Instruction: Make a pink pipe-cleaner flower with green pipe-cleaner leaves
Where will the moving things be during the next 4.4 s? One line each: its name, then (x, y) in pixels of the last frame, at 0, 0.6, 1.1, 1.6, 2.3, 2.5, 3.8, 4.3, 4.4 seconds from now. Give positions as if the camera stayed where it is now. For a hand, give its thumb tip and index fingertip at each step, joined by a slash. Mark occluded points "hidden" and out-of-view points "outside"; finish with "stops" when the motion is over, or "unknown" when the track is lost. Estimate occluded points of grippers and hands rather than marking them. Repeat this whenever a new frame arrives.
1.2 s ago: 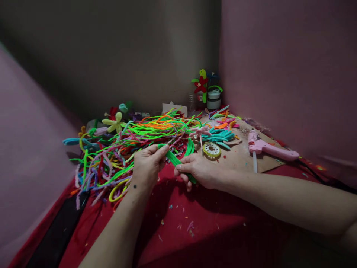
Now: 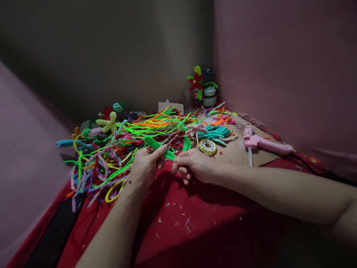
green pipe-cleaner leaf: (159, 148) (159, 148) (163, 153) (174, 161) (173, 150) (174, 150) (176, 145) (177, 155) (184, 143)
left hand: (170, 146)/(161, 159) (174, 151)/(164, 162) (155, 144)/(151, 145) (176, 164)/(180, 163) (168, 156)/(170, 158) (170, 157)/(173, 158) (172, 153)/(174, 153) (170, 159)/(175, 163) (171, 160)/(177, 164)
right hand: (173, 162)/(174, 169) (174, 162)/(175, 167) (175, 164)/(177, 168) (179, 168)/(179, 172) (174, 157)/(181, 162) (174, 154)/(180, 160) (177, 154)/(180, 158) (178, 156)/(181, 158) (180, 159)/(183, 160)

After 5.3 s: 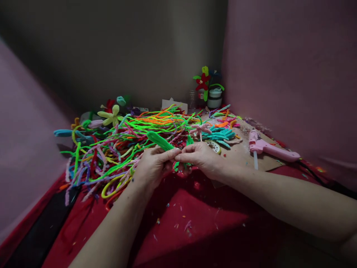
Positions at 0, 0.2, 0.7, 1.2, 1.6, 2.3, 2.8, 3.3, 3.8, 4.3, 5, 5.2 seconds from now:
green pipe-cleaner leaf: (161, 141) (165, 142) (164, 154) (181, 128) (187, 129) (174, 125) (177, 126) (181, 128) (180, 132) (182, 128) (179, 128) (179, 127)
pink pipe-cleaner flower: (200, 128) (200, 128) (200, 128) (200, 128) (200, 128) (200, 128) (205, 120) (197, 124) (195, 129) (197, 128) stops
yellow wire spool: (214, 147) (214, 147) (214, 147) (214, 147) (214, 147) (214, 147) (200, 146) (187, 157) (196, 163) (189, 160) (186, 154) (204, 161)
left hand: (180, 150)/(173, 158) (180, 151)/(174, 156) (144, 134)/(143, 137) (187, 152)/(185, 152) (187, 154)/(188, 155) (177, 147)/(177, 149) (181, 148)/(182, 151) (184, 148)/(187, 155) (187, 152)/(190, 159) (189, 155)/(194, 158) (183, 156)/(184, 163) (184, 153)/(185, 162)
right hand: (176, 159)/(179, 164) (177, 160)/(180, 164) (176, 167)/(181, 171) (181, 147)/(183, 149) (182, 150)/(186, 148) (202, 144)/(203, 145) (200, 137)/(197, 127) (187, 145)/(188, 138) (185, 149)/(182, 138) (185, 146)/(186, 139) (178, 159)/(174, 150) (186, 153)/(186, 147)

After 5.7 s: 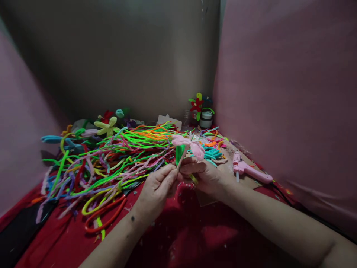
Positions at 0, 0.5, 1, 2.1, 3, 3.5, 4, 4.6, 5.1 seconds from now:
green pipe-cleaner leaf: (179, 153) (182, 158) (180, 155) (186, 154) (188, 160) (168, 171) (179, 162) (185, 151) (182, 151)
pink pipe-cleaner flower: (189, 146) (187, 145) (183, 144) (182, 143) (181, 147) (179, 155) (182, 151) (190, 145) (190, 147)
yellow wire spool: (194, 179) (190, 179) (186, 176) (190, 176) (192, 179) (189, 186) (191, 184) (193, 175) (192, 176)
left hand: (179, 171)/(178, 184) (177, 169)/(176, 180) (172, 169)/(174, 175) (180, 169)/(183, 176) (178, 168)/(174, 159) (182, 169)/(182, 157) (180, 171)/(180, 155) (179, 172)/(182, 169) (180, 169)/(179, 179)
right hand: (181, 173)/(179, 168) (180, 172)/(179, 166) (176, 166)/(175, 159) (178, 167)/(180, 169) (180, 168)/(179, 167) (174, 179)/(174, 176) (177, 176)/(176, 172) (183, 165)/(185, 163) (181, 165)/(186, 171)

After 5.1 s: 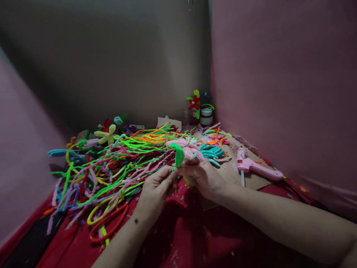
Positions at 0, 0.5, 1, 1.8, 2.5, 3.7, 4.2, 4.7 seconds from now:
green pipe-cleaner leaf: (178, 154) (163, 152) (168, 150) (174, 154) (178, 166) (167, 161) (171, 159) (185, 149)
pink pipe-cleaner flower: (187, 149) (188, 162) (189, 169) (186, 149) (181, 156) (156, 175) (157, 173) (169, 157)
left hand: (178, 173)/(178, 184) (176, 189)/(175, 199) (173, 193)/(174, 204) (175, 173)/(176, 180) (173, 183)/(176, 188) unknown

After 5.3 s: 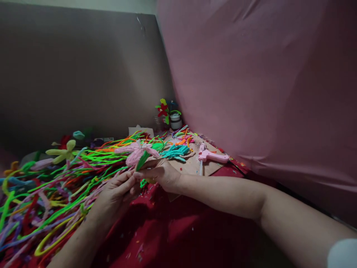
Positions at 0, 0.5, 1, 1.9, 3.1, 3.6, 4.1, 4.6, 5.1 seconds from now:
green pipe-cleaner leaf: (142, 160) (140, 163) (144, 161) (136, 163) (137, 174) (139, 172) (130, 166) (119, 161) (127, 162)
pink pipe-cleaner flower: (137, 153) (136, 150) (142, 148) (134, 151) (134, 160) (138, 158) (139, 156) (137, 159) (142, 158)
left hand: (137, 177)/(139, 180) (133, 183)/(136, 189) (138, 181)/(141, 177) unknown

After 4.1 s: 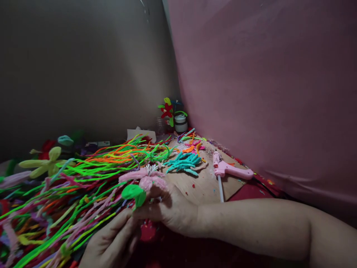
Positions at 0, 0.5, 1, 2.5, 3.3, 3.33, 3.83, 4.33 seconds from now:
green pipe-cleaner leaf: (134, 194) (118, 184) (129, 185) (130, 192) (141, 195) (141, 195) (140, 190) (141, 192)
pink pipe-cleaner flower: (146, 178) (142, 178) (149, 178) (146, 178) (146, 179) (146, 179) (137, 174) (139, 174)
right hand: (127, 224)/(128, 215) (123, 228)/(131, 221) (130, 227)/(139, 223) (125, 231)/(124, 226) (131, 220)/(131, 217) (130, 220)/(130, 219) (127, 221)/(120, 217) (130, 218)/(125, 221)

